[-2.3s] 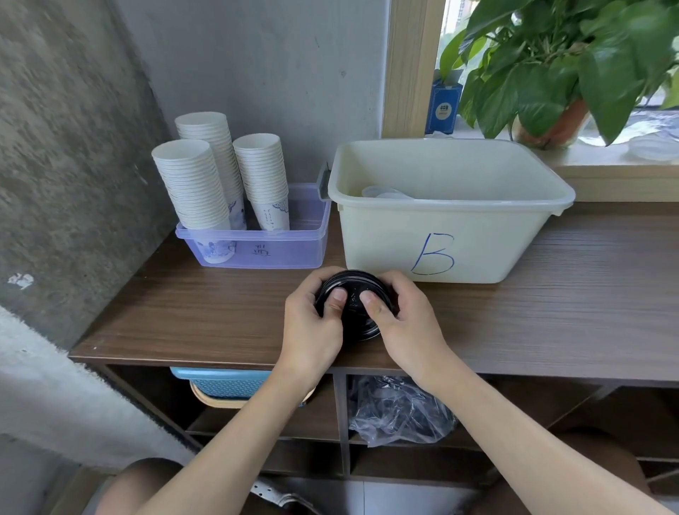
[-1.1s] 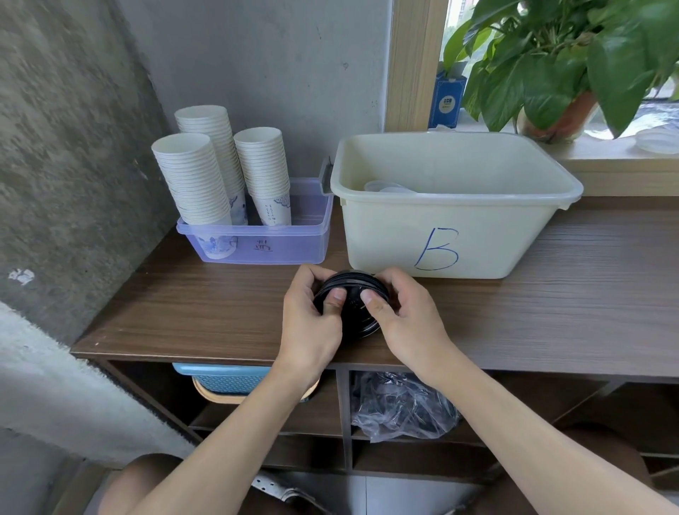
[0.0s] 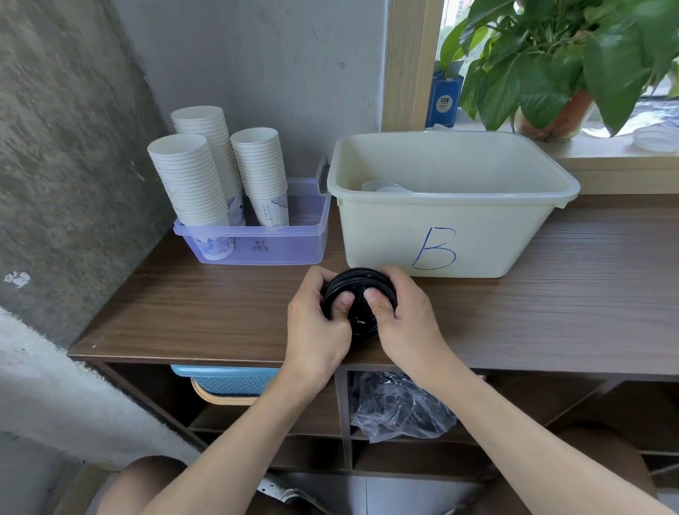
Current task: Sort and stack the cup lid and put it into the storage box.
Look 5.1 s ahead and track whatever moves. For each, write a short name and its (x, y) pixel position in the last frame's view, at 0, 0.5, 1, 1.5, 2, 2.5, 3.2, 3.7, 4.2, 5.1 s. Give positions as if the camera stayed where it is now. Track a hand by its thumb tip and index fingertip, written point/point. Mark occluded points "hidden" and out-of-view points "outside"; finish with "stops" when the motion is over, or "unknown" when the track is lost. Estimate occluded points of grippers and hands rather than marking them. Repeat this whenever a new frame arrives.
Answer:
stack of black cup lids: (359, 301) (366, 300) (340, 289) (307, 279) (335, 292) (360, 292) (351, 294) (362, 303) (353, 295) (354, 292)
black cup lid: hidden hidden (371, 289) (382, 274) (368, 273) hidden hidden hidden hidden hidden
left hand: (341, 295)/(346, 290) (362, 288)/(364, 275) (324, 266)/(348, 253) (267, 269)/(298, 265) (317, 271)/(326, 261) (353, 280)/(350, 268) (341, 290)/(343, 271) (346, 304)/(348, 277) (349, 298)/(344, 255) (334, 273)/(341, 266)
right hand: (368, 289)/(364, 281) (378, 275)/(370, 266) (388, 276)/(380, 266) (408, 272)/(414, 288) (380, 277)/(374, 259) (364, 288)/(360, 266) (364, 284)/(356, 271) stops

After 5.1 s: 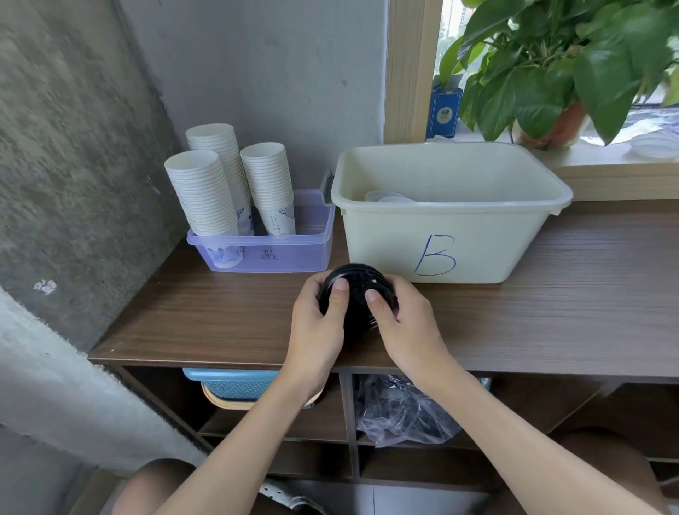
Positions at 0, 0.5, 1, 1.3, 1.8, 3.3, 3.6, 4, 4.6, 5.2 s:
stack of black cup lids: (358, 297) (363, 299) (398, 150) (391, 156) (390, 165) (355, 303) (365, 300) (366, 294) (364, 294) (345, 285)
black cup lid: hidden hidden hidden (473, 216) (475, 239) (399, 276) (366, 292) hidden hidden hidden
left hand: (338, 279)/(345, 273) (348, 284)/(355, 282) (398, 138)/(395, 114) (394, 148)/(392, 126) (395, 158)/(393, 139) (333, 260)/(366, 274) (352, 261)/(363, 273) (365, 288)/(350, 256) (348, 281)/(355, 260) (326, 279)/(332, 263)
right hand: (368, 292)/(364, 278) (370, 290)/(375, 292) (446, 111)/(422, 134) (444, 173)/(448, 184) (461, 228)/(444, 225) (419, 255)/(413, 252) (384, 277)/(382, 278) (364, 270)/(371, 253) (359, 265)/(357, 264) (350, 264)/(346, 260)

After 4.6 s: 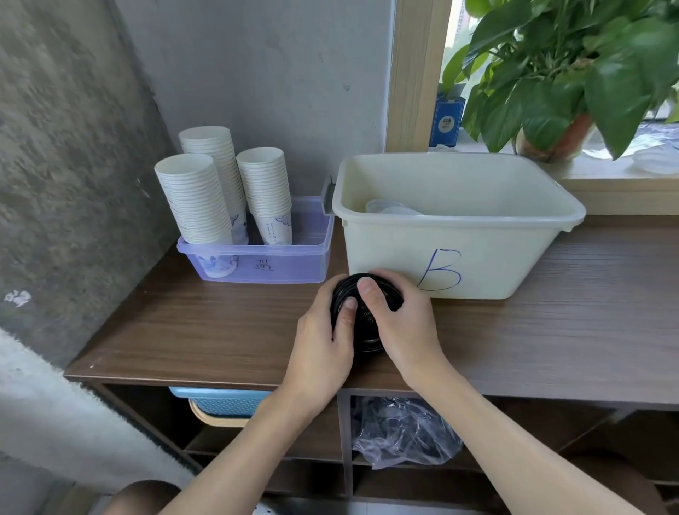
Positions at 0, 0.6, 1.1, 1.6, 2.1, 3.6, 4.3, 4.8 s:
stack of black cup lids: (366, 311) (345, 300) (346, 312) (339, 298) (341, 301) (341, 302) (347, 309) (342, 310)
left hand: (349, 296)/(357, 275) (325, 293)/(332, 277) (336, 294)/(339, 280) (324, 290)/(321, 279) (327, 284)/(328, 272) (292, 277)/(334, 302) (318, 269)/(348, 282) (312, 269)/(331, 302)
right hand: (361, 280)/(359, 279) (351, 279)/(347, 274) (347, 284)/(344, 280) (346, 283)/(347, 269) (349, 280)/(343, 277) (366, 265)/(356, 295) (367, 259)/(363, 300) (349, 267)/(345, 288)

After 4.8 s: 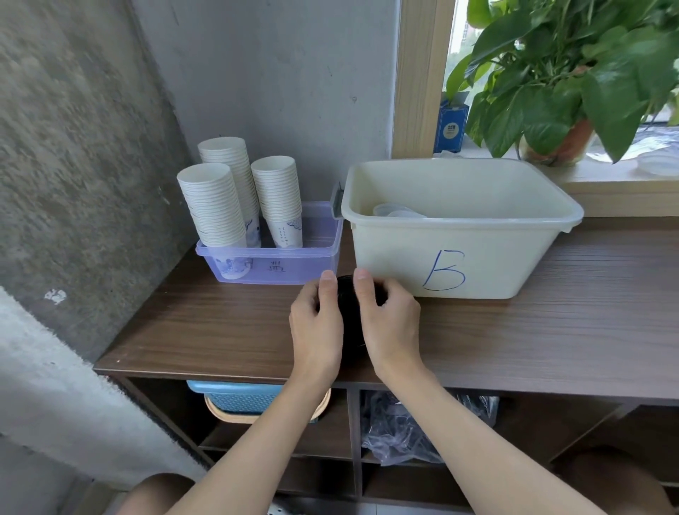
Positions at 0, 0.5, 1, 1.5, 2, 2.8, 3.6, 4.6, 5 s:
stack of black cup lids: (351, 308) (347, 312) (361, 315) (351, 310) (351, 307) (350, 307) (368, 275) (466, 104) (465, 133)
left hand: (323, 269)/(341, 300) (301, 284)/(326, 322) (354, 291)/(359, 279) (345, 304)/(343, 284) (336, 306)/(338, 293) (338, 302)/(338, 288) (350, 260)/(352, 254) (444, 118)/(448, 139) (421, 155)/(415, 152)
right hand: (357, 267)/(353, 287) (347, 284)/(356, 299) (362, 287)/(363, 288) (349, 295)/(355, 281) (359, 305)/(356, 287) (361, 302)/(359, 282) (373, 268)/(374, 234) (440, 168)/(439, 111) (451, 183)/(440, 138)

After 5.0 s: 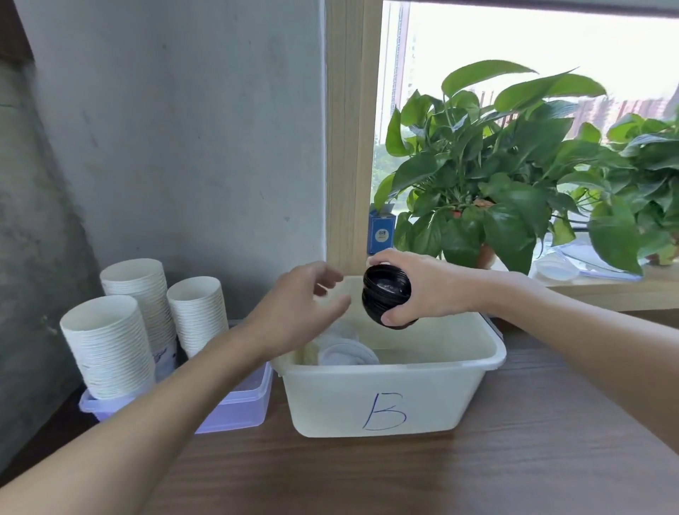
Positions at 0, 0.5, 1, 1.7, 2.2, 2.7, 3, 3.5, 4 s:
stack of black cup lids: (387, 295) (378, 327) (379, 340) (390, 336) (396, 347) stops
cream storage box marked B: (386, 363) (386, 363) (386, 363) (386, 363) (386, 363) (385, 361) (382, 363) (356, 356) (355, 354)
left hand: (351, 293)/(345, 284) (344, 325)/(337, 310) (349, 332)/(340, 311) (340, 326)/(340, 317) (338, 320)/(338, 315) (358, 369)/(336, 322) (332, 377)/(311, 328) (308, 359)/(280, 315) (288, 325)/(272, 304)
right hand: (381, 319)/(369, 270) (389, 355)/(376, 307) (388, 371)/(392, 337) (386, 372)/(401, 329) (386, 357)/(400, 316) (408, 336)/(420, 289) (403, 354)/(427, 293) (371, 346)/(403, 285) (362, 315)/(376, 293)

